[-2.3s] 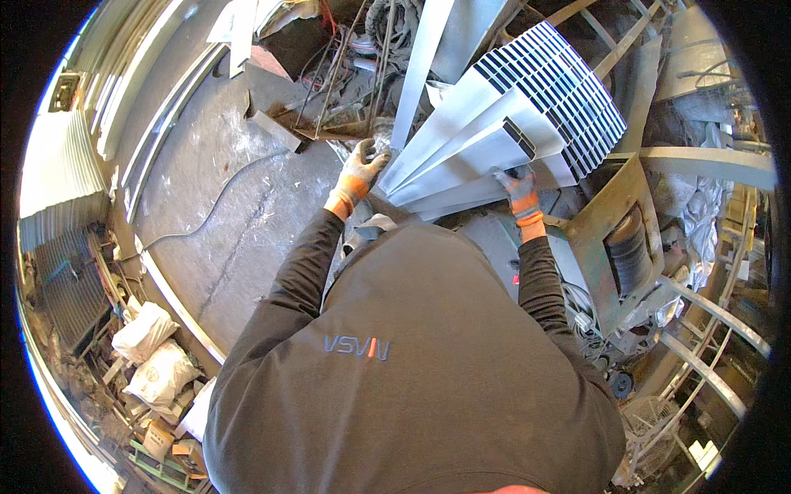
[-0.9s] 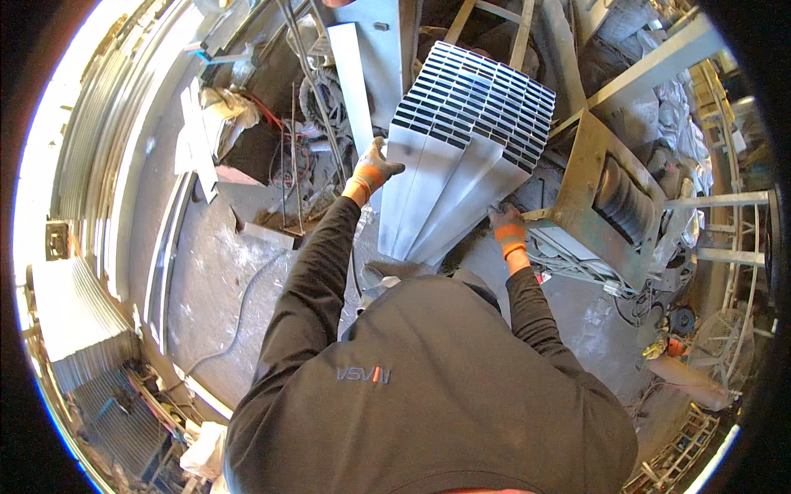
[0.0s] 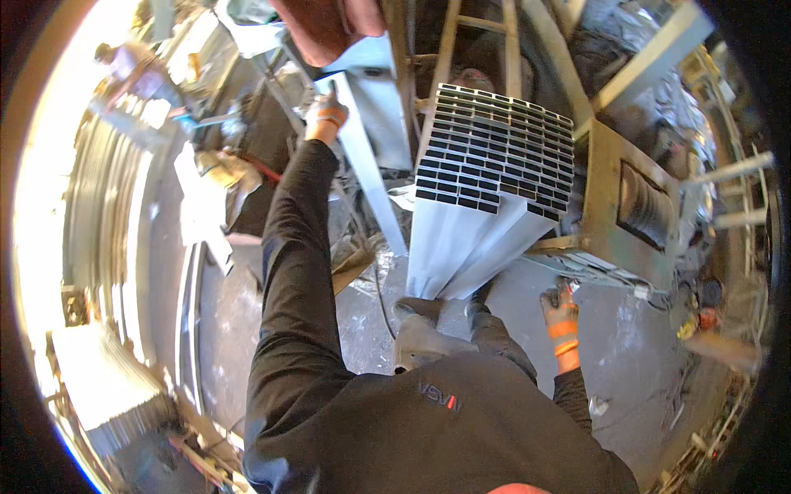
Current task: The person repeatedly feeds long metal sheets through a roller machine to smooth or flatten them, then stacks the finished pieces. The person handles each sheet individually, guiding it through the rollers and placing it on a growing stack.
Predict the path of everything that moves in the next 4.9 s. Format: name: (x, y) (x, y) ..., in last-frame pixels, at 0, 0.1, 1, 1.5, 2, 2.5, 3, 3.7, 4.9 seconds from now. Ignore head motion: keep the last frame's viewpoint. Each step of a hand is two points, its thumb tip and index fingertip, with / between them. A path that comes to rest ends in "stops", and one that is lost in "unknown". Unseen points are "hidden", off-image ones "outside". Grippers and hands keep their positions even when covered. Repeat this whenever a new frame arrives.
long rectangular aluminum tube: (365, 163) (364, 165) (406, 396) (520, 456) (518, 484) (553, 453) (592, 435) (658, 345) (656, 337)
long rectangular aluminum tube: (492, 241) (492, 241) (504, 297) (493, 309) (492, 273) (496, 257) hidden hidden hidden
left hand: (341, 111)/(331, 99) (339, 96)/(331, 95) (361, 449)/(323, 452) (490, 457)/(466, 440) (513, 485)/(494, 477) (553, 454)/(534, 450) (609, 470)/(599, 475) (571, 422)/(560, 425) (597, 407)/(594, 410)
right hand: (543, 297)/(555, 278) (544, 316)/(559, 298) (534, 299)/(548, 273) (524, 303)/(523, 289) (522, 248)/(519, 232) (503, 226)/(509, 211) (548, 398)/(535, 388) (666, 292)/(672, 283) (656, 282)/(659, 271)

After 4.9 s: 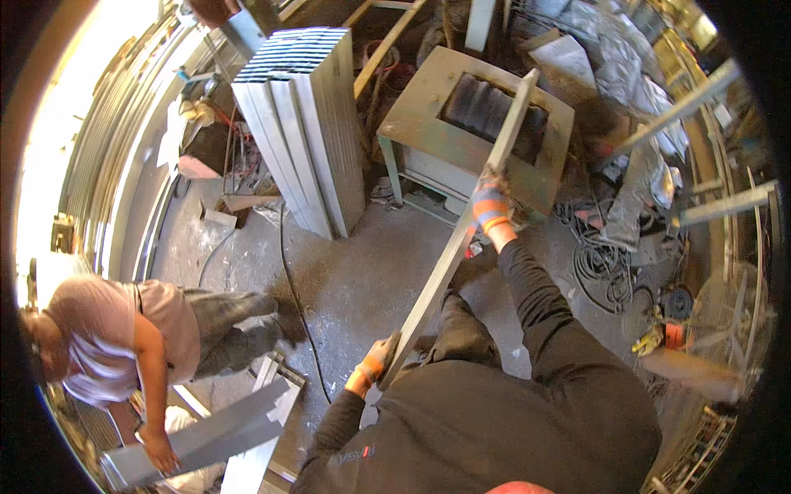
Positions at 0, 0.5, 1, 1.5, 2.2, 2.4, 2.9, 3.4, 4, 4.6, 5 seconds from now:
long rectangular aluminum tube: (462, 235) (438, 208) (453, 135) (385, 203) (443, 134) (457, 119) (405, 186) (394, 205) (462, 124) (378, 236) (100, 283)
left hand: (395, 334)/(402, 346) (353, 353)/(357, 346) (397, 212)/(378, 217) (296, 337)/(283, 329) (378, 252)/(384, 212) (399, 208)/(411, 172) (326, 323)/(330, 295) (308, 365)/(298, 326) (382, 240)/(401, 221) (301, 376)/(307, 369) (248, 366)/(247, 356)
right hand: (475, 175)/(486, 167) (447, 185)/(454, 163) (456, 98)/(476, 89) (357, 199)/(388, 175) (453, 106)/(464, 94) (468, 94)/(485, 87) (399, 183)/(414, 165) (374, 218)/(395, 196) (456, 116)/(468, 108) (347, 268)/(372, 250) (135, 306)/(105, 298)

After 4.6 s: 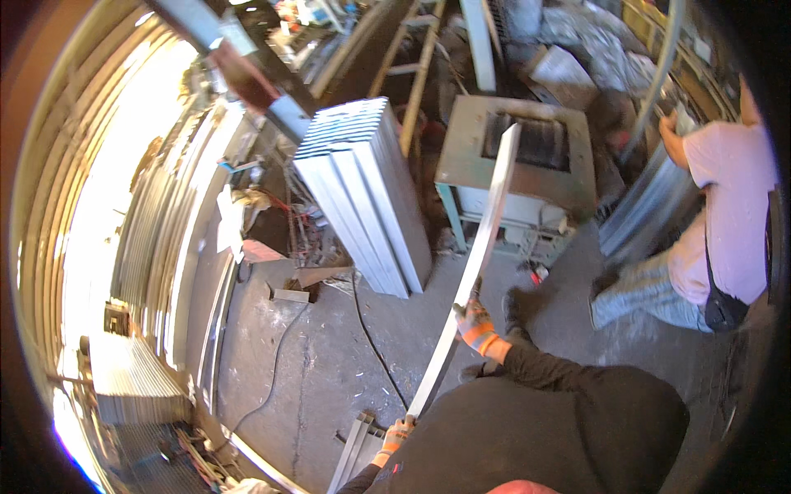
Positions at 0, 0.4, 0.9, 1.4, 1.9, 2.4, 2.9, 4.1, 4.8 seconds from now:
long rectangular aluminum tube: (473, 272) (243, 290) (409, 333) (510, 206) (524, 173) (499, 257) (514, 212) (497, 267) (522, 191)
left hand: (415, 422)/(420, 415) (372, 402)/(374, 389) (294, 453)/(260, 446) (468, 294)/(459, 309) (490, 256)/(479, 267) (443, 397)/(435, 393) (486, 347)/(477, 321) (436, 412)/(430, 384) (505, 299)/(497, 274)
right hand: (453, 303)/(471, 284) (278, 317)/(250, 301) (412, 352)/(381, 351) (501, 172)/(512, 153) (512, 148)/(525, 133) (478, 263)/(496, 234) (500, 191)/(513, 170) (490, 282)/(491, 259) (519, 161)/(517, 148)

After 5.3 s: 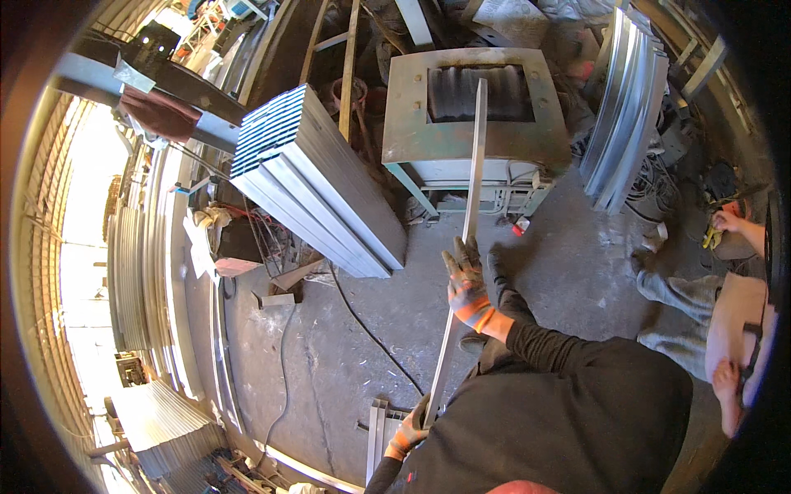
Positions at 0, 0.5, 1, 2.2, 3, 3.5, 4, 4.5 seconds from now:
long rectangular aluminum tube: (465, 257) (463, 157) (471, 160) (301, 197) (286, 196) (303, 205) stops
left hand: (439, 424)/(427, 391) (463, 261)/(441, 245) (458, 292)/(449, 284) (298, 230)/(266, 227) (288, 181)/(276, 155) (272, 166)/(279, 157) (270, 169)/(275, 158) (270, 165)/(271, 149)
right hand: (455, 274)/(445, 247) (463, 120)/(465, 104) (461, 154)/(464, 127) (322, 235)/(326, 228) (354, 215)/(359, 206) (312, 208)/(330, 196) (312, 205)/(322, 205) (324, 210)/(334, 207)

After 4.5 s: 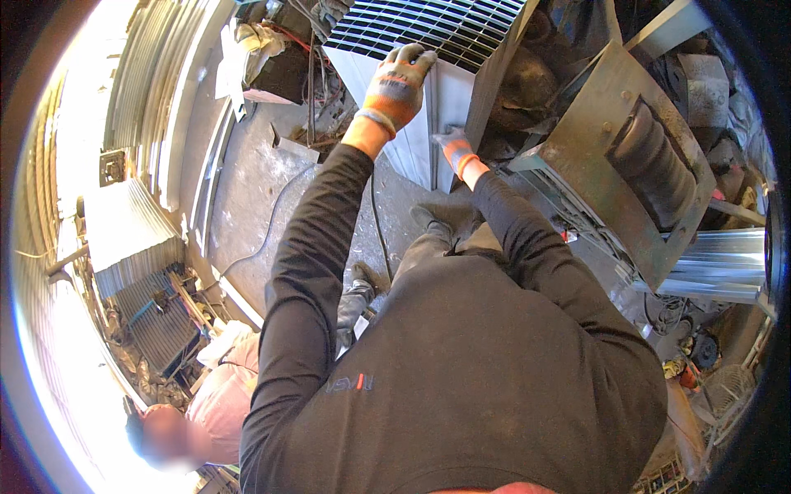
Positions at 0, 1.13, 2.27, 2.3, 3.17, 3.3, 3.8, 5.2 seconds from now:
pair of rectangular aluminum tubes: hidden (713, 312) (696, 368) (693, 377) (585, 493) (604, 468) (580, 414) (626, 258)
left hand: (416, 77)/(432, 56) (513, 347)/(504, 336) (619, 368)/(617, 346) (623, 368)/(623, 346) (539, 434)/(535, 438) (527, 454)/(525, 455) (538, 462)/(535, 449) (548, 320)/(550, 321)
right hand: (428, 134)/(438, 131) (675, 317)/(686, 319) (708, 364)/(717, 363) (701, 374)/(711, 372) unknown

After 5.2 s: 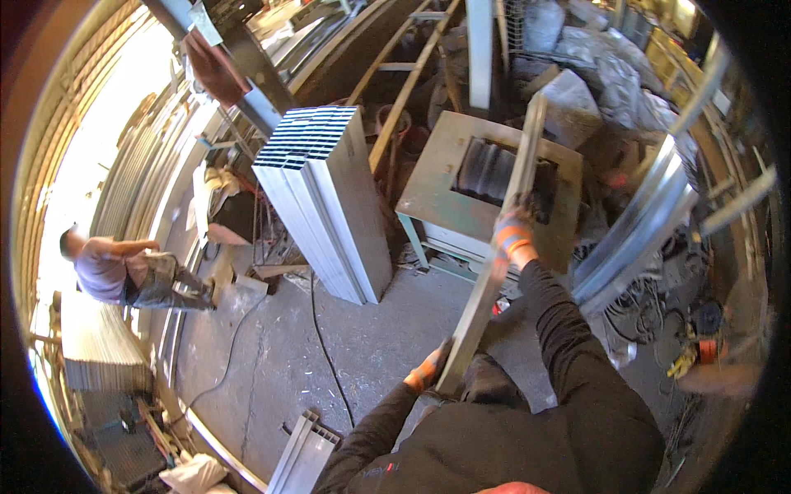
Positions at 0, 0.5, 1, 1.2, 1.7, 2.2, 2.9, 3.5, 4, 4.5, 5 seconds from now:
pair of rectangular aluminum tubes: (503, 253) (520, 184) (483, 288) (463, 329) (453, 308) (511, 183) (470, 312) (481, 280) (508, 183) (482, 276) (456, 342)
left hand: (450, 338)/(463, 347) (486, 244)/(501, 260) (432, 370)/(439, 387) (403, 412)/(407, 431) (383, 420)/(389, 422) (489, 252)/(472, 260) (411, 424)/(417, 414) (425, 418)/(406, 403) (485, 283)/(469, 263) (430, 406)/(418, 393) (383, 465)/(373, 445)
right hand: (500, 213)/(520, 189) (521, 146)/(525, 129) (484, 249)/(495, 226) (459, 303)/(473, 281) (455, 302)/(462, 279) (495, 146)/(512, 139) (444, 314)/(463, 290) (467, 280)/(481, 252) (506, 151)/(511, 141) (477, 263)/(487, 238) (437, 353)/(456, 329)

